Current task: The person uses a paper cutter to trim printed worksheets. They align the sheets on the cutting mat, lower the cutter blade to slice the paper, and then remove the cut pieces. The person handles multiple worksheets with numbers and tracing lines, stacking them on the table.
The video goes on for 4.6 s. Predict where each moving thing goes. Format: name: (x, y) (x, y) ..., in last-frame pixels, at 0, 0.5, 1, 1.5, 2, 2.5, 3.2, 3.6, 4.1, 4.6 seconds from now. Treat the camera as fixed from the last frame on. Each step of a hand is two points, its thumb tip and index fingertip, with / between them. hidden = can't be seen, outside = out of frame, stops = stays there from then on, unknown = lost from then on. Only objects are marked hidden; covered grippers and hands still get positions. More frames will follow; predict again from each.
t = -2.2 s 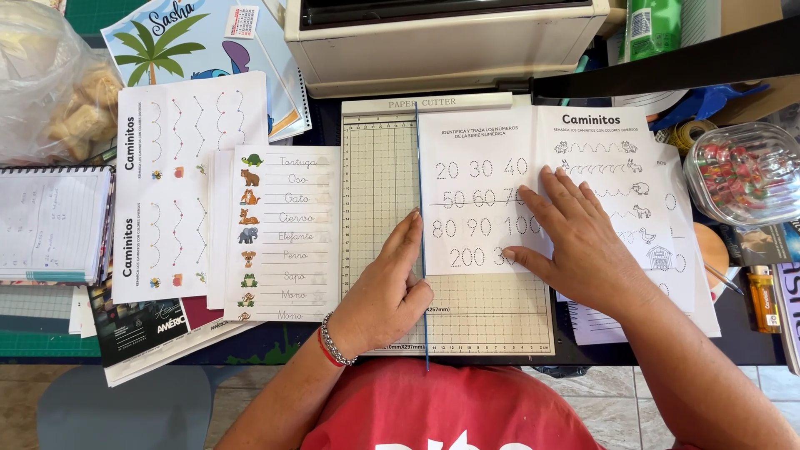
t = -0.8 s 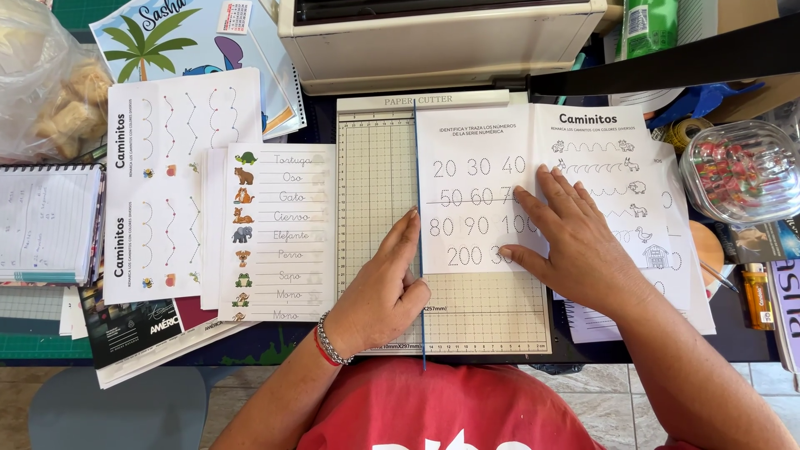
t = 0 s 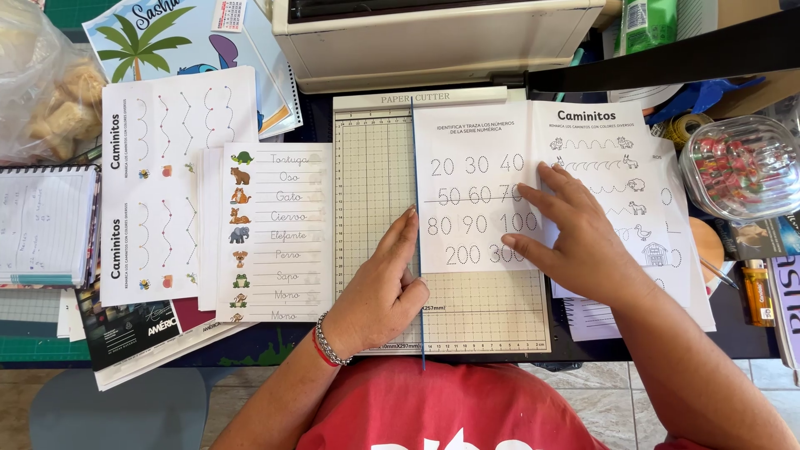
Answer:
clear blue ruler: (418, 233) (418, 233) (416, 234) (417, 234) (415, 232) (417, 229) (412, 229) (383, 224) stops
left hand: (418, 281)/(417, 213) (417, 281)/(416, 214) (416, 282)/(415, 214) (417, 284)/(416, 217) (416, 284)/(416, 216) (417, 284)/(417, 217) (411, 284)/(412, 213) (371, 288)/(375, 223) (491, 259)/(500, 215) (515, 267)/(525, 181)
right hand: (511, 243)/(522, 189) (509, 244)/(522, 190) (507, 247)/(520, 192) (510, 248)/(519, 194) (511, 249)/(519, 194) (510, 250)/(520, 192) (517, 238)/(516, 194) (517, 241)/(514, 194) (517, 242)/(516, 196) (528, 238)/(538, 187)

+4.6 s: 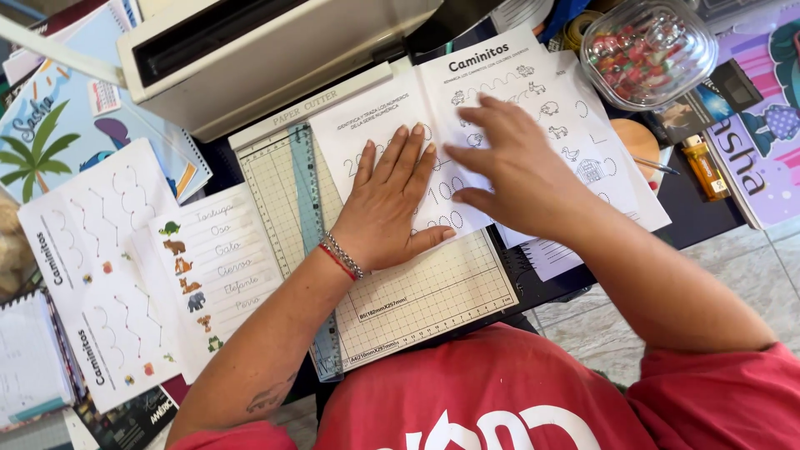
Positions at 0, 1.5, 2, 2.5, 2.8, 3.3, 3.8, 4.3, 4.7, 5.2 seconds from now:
right hand: (454, 201)/(445, 148) (509, 248)/(501, 217) stops

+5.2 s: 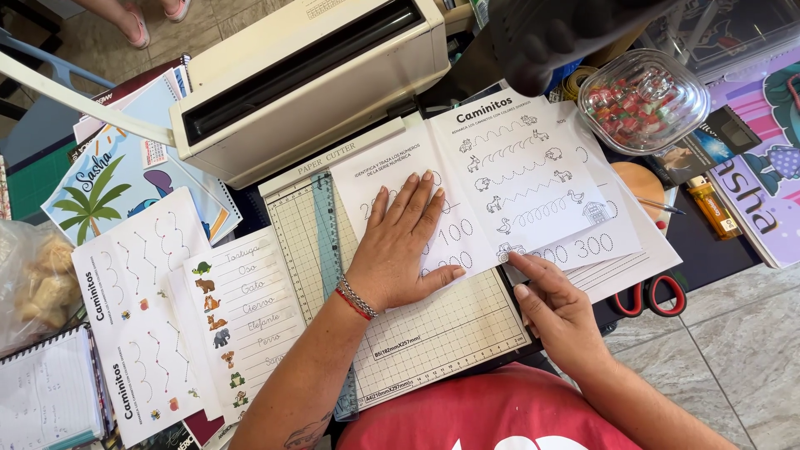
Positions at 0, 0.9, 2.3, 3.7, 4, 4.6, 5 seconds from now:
number-tracing worksheet (20 30 40): (414, 207) (414, 207) (414, 207) (414, 207) (414, 207) (417, 220) (425, 265)
black paper cutter blade arm: (544, 37) (544, 37) (546, 55) (502, 274) (501, 277) (506, 358) (506, 358)
left hand: (462, 271)/(442, 190) (463, 270)/(442, 192) (464, 281)/(441, 183) (472, 277)/(451, 172) (471, 279)/(449, 173) (392, 226)/(374, 176) (354, 439)/(380, 399)
right hand: (521, 290)/(512, 257) (514, 287)/(512, 249) (788, 109)/(661, 110) (562, 406)/(566, 357) (555, 405)/(557, 348) (432, 287)/(439, 196) (431, 311)/(419, 223)

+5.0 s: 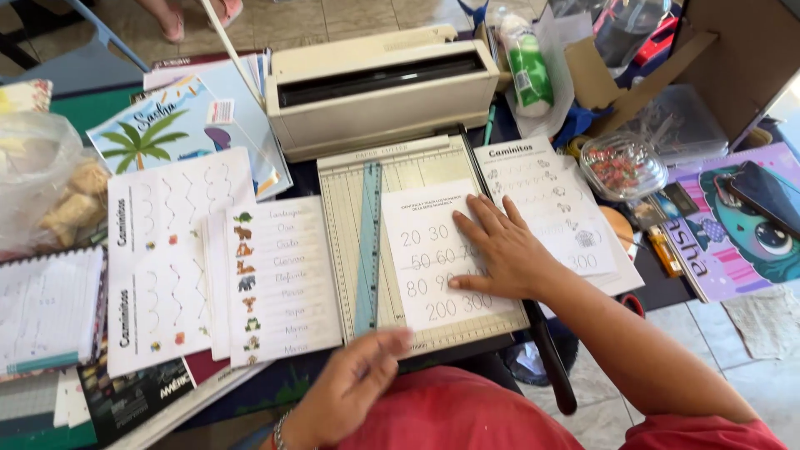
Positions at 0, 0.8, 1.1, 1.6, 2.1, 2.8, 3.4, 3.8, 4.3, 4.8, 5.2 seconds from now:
number-tracing worksheet (20 30 40): (445, 254) (473, 342) (434, 321) (426, 314) (472, 342) (494, 256) (511, 339) (503, 305) (452, 266) (166, 281) (284, 276)
Caminitos half-sheet with farm animals: (540, 200) (540, 200) (535, 204) (544, 239) (538, 325) (510, 247) (517, 335) (507, 304) (456, 267) hidden hidden
left hand: (394, 359)/(412, 338) (439, 366)/(451, 350) (407, 369)/(415, 337) (399, 351)/(420, 324) (445, 373)/(449, 339) (428, 318)/(424, 284) (432, 320)/(433, 301) (442, 320)/(436, 296) (395, 316)/(391, 301) (151, 317)/(141, 297) (274, 293)/(233, 255)
right hand: (451, 287)/(454, 212) (540, 267)/(547, 215) (552, 256)/(540, 220) (573, 279)/(555, 267) (505, 407)/(530, 391) (522, 293)/(533, 267) (520, 318)/(511, 273) (514, 294)/(519, 275) (483, 270)/(490, 302) (419, 290)/(399, 252) (419, 288)/(399, 240)

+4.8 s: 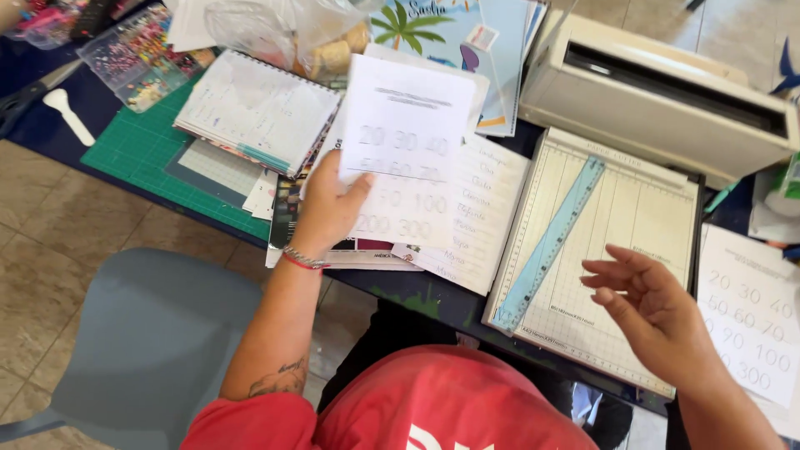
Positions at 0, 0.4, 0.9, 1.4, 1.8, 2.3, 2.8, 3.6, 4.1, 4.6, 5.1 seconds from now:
number-tracing worksheet (20 30 40): (404, 153) (474, 208) (458, 225) stops
Caminitos sheet with colorful pictures: (431, 63) (431, 63) (431, 63) (400, 120) (402, 113) (394, 39) (586, 262) (645, 249) (647, 239) (656, 227) (617, 218)
left hand: (371, 174)/(367, 153) (451, 217)/(440, 164) (352, 185)/(318, 156) (330, 174)/(322, 157) (329, 166)/(332, 151) (242, 131)/(233, 114) (468, 189)/(477, 178) (551, 223)/(551, 215) (546, 222)/(551, 211) (538, 212)/(536, 205) (507, 200)/(507, 184)
right hand: (604, 298)/(607, 254) (602, 296)/(608, 243) (614, 307)/(622, 249) (622, 317)/(639, 261) (621, 321)/(634, 265) (627, 317)/(635, 264) (698, 275)/(719, 262) (740, 285)/(767, 279) (724, 278)/(759, 269) (736, 276)/(770, 273) (736, 287)/(744, 271)

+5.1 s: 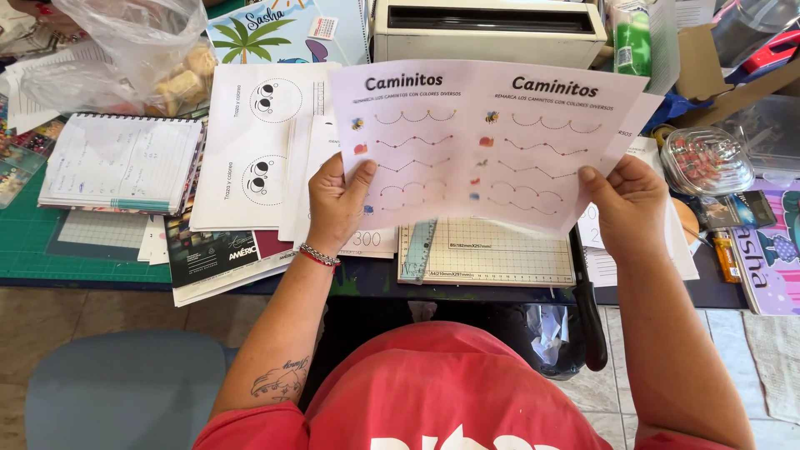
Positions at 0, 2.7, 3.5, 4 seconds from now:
Caminitos sheet with colorful pictures: (475, 148) (186, 130) (146, 165) (160, 179)
Caminitos sheet with orange snails: (640, 119) (514, 167) (367, 181) (354, 178)
Caminitos sheet with black loop lines: hidden hidden (422, 94) (401, 91)
left hand: (371, 165)/(369, 150) (123, 232)/(129, 214) (99, 273)/(98, 253) (101, 266)/(104, 258)
right hand: (586, 171)/(589, 156) (592, 162)/(589, 165) (436, 142)/(442, 133) (417, 147)/(431, 125)

